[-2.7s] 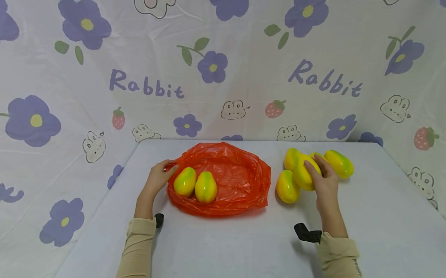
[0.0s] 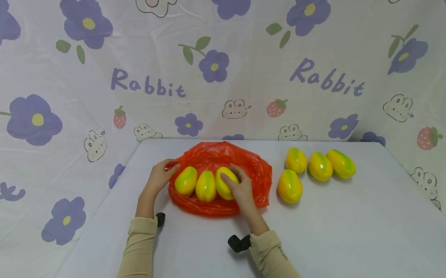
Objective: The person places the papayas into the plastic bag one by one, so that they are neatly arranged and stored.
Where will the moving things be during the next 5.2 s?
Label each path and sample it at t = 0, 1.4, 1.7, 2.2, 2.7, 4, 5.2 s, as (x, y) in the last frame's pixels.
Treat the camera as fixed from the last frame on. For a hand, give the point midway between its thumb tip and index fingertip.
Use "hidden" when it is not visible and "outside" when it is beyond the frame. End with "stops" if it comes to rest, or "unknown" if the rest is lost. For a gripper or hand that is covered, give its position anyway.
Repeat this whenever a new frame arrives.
right hand: (230, 165) (232, 169) (232, 169) (238, 164) (246, 161) (288, 157) (291, 168)

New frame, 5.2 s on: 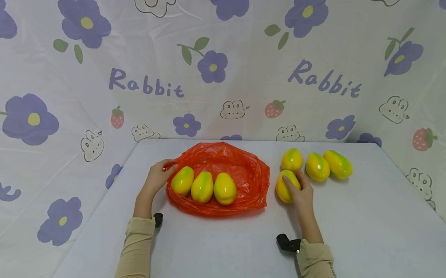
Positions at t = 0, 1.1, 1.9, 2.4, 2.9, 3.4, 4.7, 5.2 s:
yellow-green papaya: (287, 187) (284, 183) (276, 171) (264, 168) (250, 174) (247, 181) (248, 187) (247, 187)
right hand: (289, 168) (285, 166) (277, 156) (265, 154) (251, 159) (247, 164) (247, 171) (250, 166)

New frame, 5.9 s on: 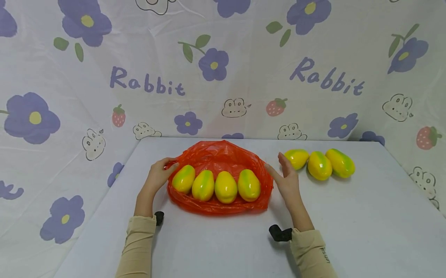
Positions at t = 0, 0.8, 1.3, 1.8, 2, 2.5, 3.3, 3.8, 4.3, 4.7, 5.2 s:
yellow-green papaya: (341, 163) (341, 163) (341, 163) (341, 163) (341, 163) (341, 163) (340, 163) (342, 164) (342, 154) (326, 143) (295, 140)
right hand: (272, 157) (304, 145) (321, 138) (337, 142) (341, 147) (342, 155) (338, 158) (341, 159) (341, 150) (326, 139) (297, 137)

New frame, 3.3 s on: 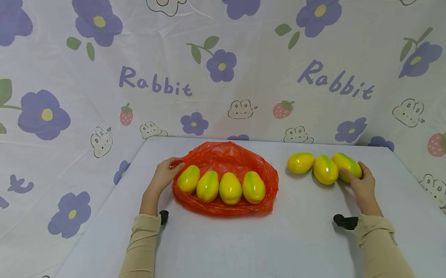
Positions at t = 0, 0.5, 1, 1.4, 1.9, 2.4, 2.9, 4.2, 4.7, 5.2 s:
yellow-green papaya: (348, 168) (350, 169) (350, 159) (335, 146) (302, 143) (270, 143) (245, 147) (219, 159) (215, 162) (209, 164)
right hand: (345, 162) (349, 163) (348, 154) (333, 143) (304, 140) (274, 140) (250, 143) (225, 153) (222, 154) (219, 157)

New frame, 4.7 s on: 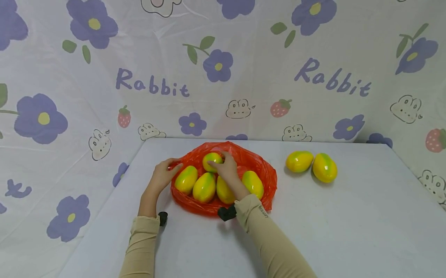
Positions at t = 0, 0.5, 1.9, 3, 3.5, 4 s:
yellow-green papaya: (213, 162) (207, 164) (204, 163) stops
right hand: (220, 154) (218, 157) (227, 149) (257, 141) (283, 141) (312, 145)

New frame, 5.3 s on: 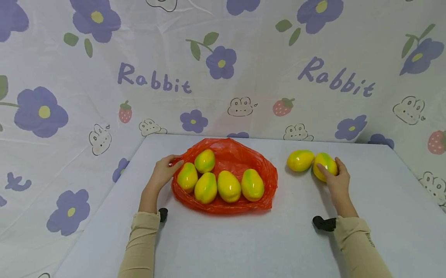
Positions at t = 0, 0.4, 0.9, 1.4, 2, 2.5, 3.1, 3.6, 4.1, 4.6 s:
yellow-green papaya: (325, 167) (326, 167) (328, 165) (328, 158) (309, 149) (288, 146) (266, 144) (247, 147) (236, 151) (228, 154)
right hand: (323, 158) (324, 158) (327, 156) (326, 150) (308, 142) (288, 139) (268, 137) (249, 139) (240, 142) (232, 146)

